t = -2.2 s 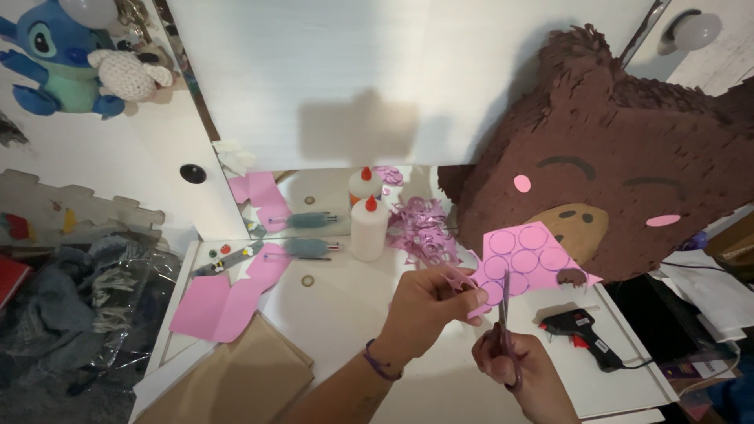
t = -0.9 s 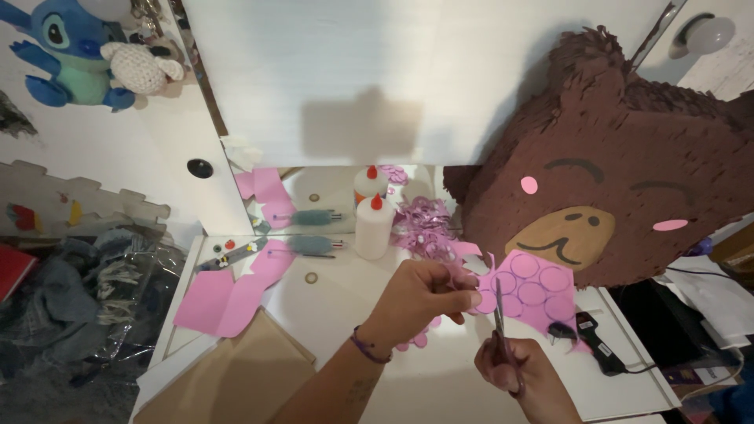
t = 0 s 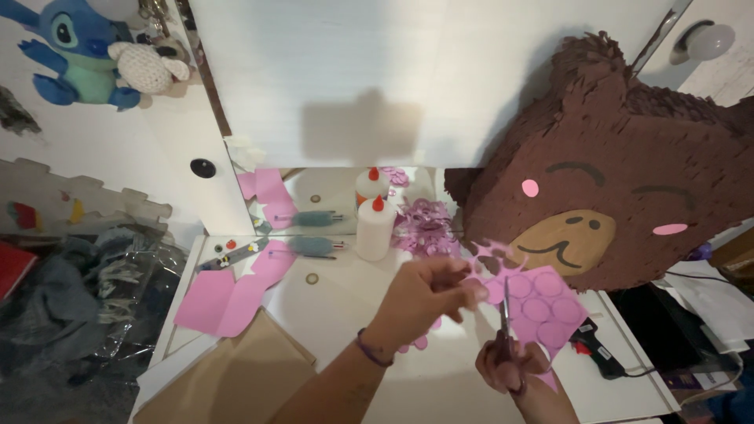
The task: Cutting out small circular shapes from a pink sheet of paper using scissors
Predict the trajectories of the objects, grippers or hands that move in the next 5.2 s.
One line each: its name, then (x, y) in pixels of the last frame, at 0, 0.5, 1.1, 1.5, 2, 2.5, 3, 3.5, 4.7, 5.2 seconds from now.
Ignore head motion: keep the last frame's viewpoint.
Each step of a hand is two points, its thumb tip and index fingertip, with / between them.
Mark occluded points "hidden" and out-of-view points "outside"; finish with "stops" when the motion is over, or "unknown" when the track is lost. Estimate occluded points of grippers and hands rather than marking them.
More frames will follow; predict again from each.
purple-handled scissors: (508, 334) (504, 333) (500, 336) (497, 343) (492, 354) (490, 339) (489, 339) (490, 337) (502, 336) (502, 334)
pink sheet with drawn circles: (538, 307) (533, 316) (524, 318) (484, 302) (470, 327) (486, 320) (489, 321) (483, 324) (495, 316) (492, 317)
left hand: (484, 294)/(475, 295) (484, 292)/(471, 318) (479, 294)/(466, 314) (456, 276)/(453, 288) (464, 292)/(435, 298) (470, 297)/(440, 306) (470, 301)/(442, 311) (473, 301)/(443, 313) (487, 300)/(460, 324) (484, 301)/(453, 319)
right hand: (530, 359)/(510, 343) (493, 371)/(488, 372) (503, 362)/(498, 358) (505, 381)/(495, 387) (501, 369)/(499, 413) (500, 349)/(485, 389) (498, 387)/(503, 396) (502, 394)/(510, 392) (502, 385)/(509, 385) (502, 384)/(514, 382)

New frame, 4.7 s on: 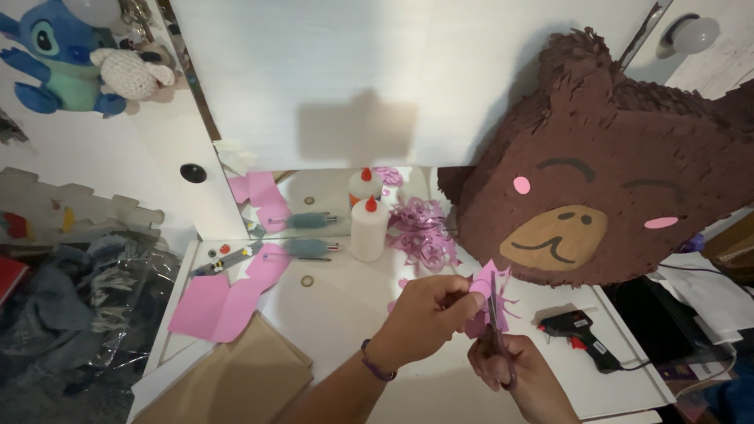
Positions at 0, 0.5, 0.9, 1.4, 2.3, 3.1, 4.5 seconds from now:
pink sheet with drawn circles: (485, 311) (482, 313) (483, 315) (483, 318) (480, 320) (475, 324) (423, 386)
left hand: (478, 296)/(451, 320) (474, 297)/(444, 315) (473, 295)/(460, 318) (476, 300)/(463, 320) (472, 288)/(463, 309) stops

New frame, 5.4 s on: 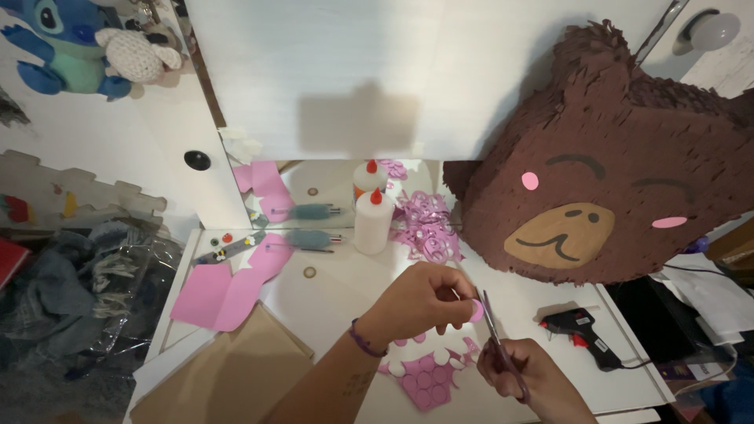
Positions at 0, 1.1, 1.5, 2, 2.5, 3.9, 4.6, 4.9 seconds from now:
small pink paper circle: (475, 311) (472, 312) (473, 313) (489, 300) stops
left hand: (472, 310)/(466, 316) (470, 312)/(462, 317) (473, 311)/(464, 317) (486, 294)/(479, 307) (485, 298)/(472, 310) stops
right hand: (501, 393)/(508, 380) (502, 395)/(505, 382) (508, 395)/(507, 381) (494, 388)/(499, 377) (491, 386)/(497, 377) (481, 376)/(481, 376) (488, 384)/(486, 378) (484, 381)/(489, 377)

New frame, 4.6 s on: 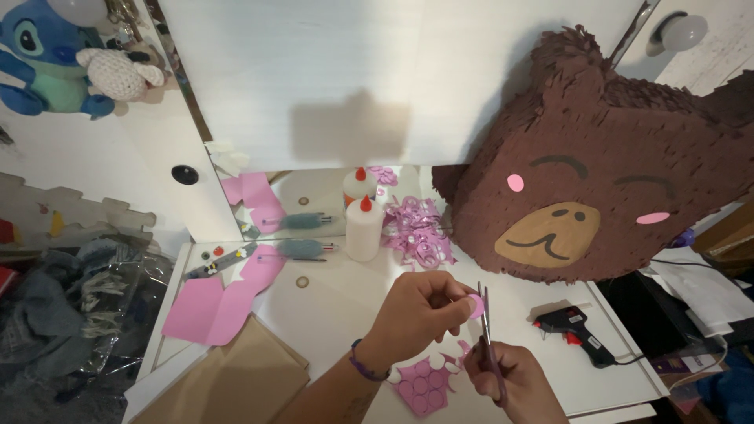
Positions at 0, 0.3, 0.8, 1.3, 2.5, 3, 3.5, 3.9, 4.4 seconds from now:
purple-handled scissors: (488, 342) (487, 340) (488, 347) (601, 362) (583, 352) (459, 345) (520, 301) (585, 295) (527, 362)
pink sheet with drawn circles: (422, 385) (422, 385) (422, 385) (422, 385) (422, 385) (422, 385) (478, 336) (540, 335) (500, 254)
left hand: (473, 303)/(456, 316) (471, 302)/(456, 315) (465, 305)/(451, 312) (471, 312)/(453, 320) (398, 279)/(389, 269) (393, 316)/(392, 321) (475, 344)/(475, 308) (513, 322)/(514, 321) (473, 275)/(458, 280)
right hand: (483, 388)/(480, 382) (479, 384)/(483, 380) (490, 393)/(491, 384) (578, 367)/(565, 366) (558, 373)/(588, 366) (448, 369)/(466, 336) (493, 320)/(509, 300) (564, 308)/(592, 284) (503, 400)/(508, 393)

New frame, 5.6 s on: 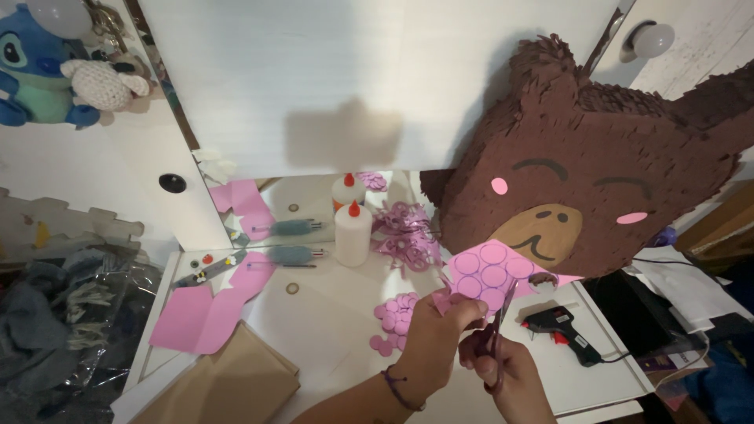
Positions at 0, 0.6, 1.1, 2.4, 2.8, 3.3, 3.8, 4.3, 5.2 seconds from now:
purple-handled scissors: (495, 336) (497, 336) (495, 338) (490, 339) (490, 340) (487, 340) (488, 343) (486, 343) (488, 352)
pink sheet with drawn circles: (490, 273) (494, 271) (496, 276) (499, 286) (501, 296) (500, 299) (500, 304) (498, 307) (493, 301)
left hand: (482, 306)/(468, 319) (478, 301)/(472, 308) (478, 306)/(436, 311) (464, 303)/(423, 307) (463, 305)/(424, 312) (460, 295)/(448, 313) (457, 297)/(458, 307) (459, 299)/(466, 298) (466, 293)/(465, 293)
right hand: (485, 357)/(470, 369) (478, 371)/(474, 376) (484, 364)/(473, 377) (479, 375)/(482, 384) (480, 379)/(479, 380) (486, 385)/(490, 383) (486, 380)/(487, 368) (489, 389)/(495, 381) (479, 423)/(474, 415)

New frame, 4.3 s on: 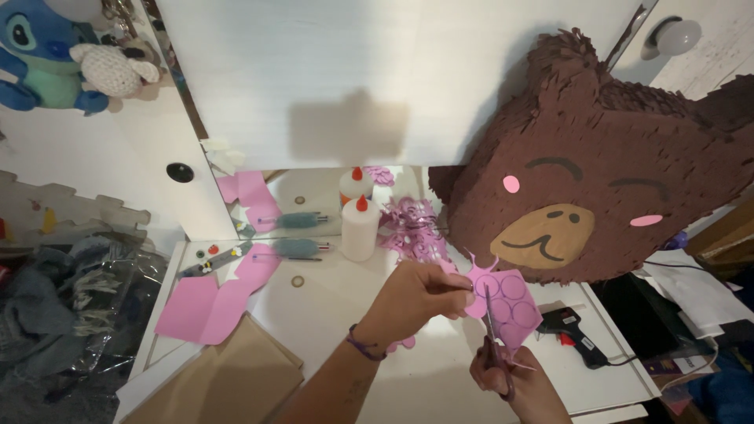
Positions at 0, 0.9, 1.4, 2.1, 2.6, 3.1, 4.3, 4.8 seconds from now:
purple-handled scissors: (492, 342) (495, 351) (496, 357) (490, 334) (492, 335) stops
left hand: (469, 297)/(476, 296) (476, 291)/(475, 291) (475, 284)/(464, 305) (481, 292)/(470, 312) (478, 291)/(453, 312) (487, 307)/(466, 323) (476, 292)/(466, 311) (473, 295)/(465, 313)
right hand: (495, 387)/(501, 379) (483, 420)/(477, 412) (499, 378)/(485, 400) (491, 373)/(485, 368) (495, 381)/(475, 369) (505, 357)/(506, 380) (504, 390)/(509, 385) (499, 385)/(496, 381)

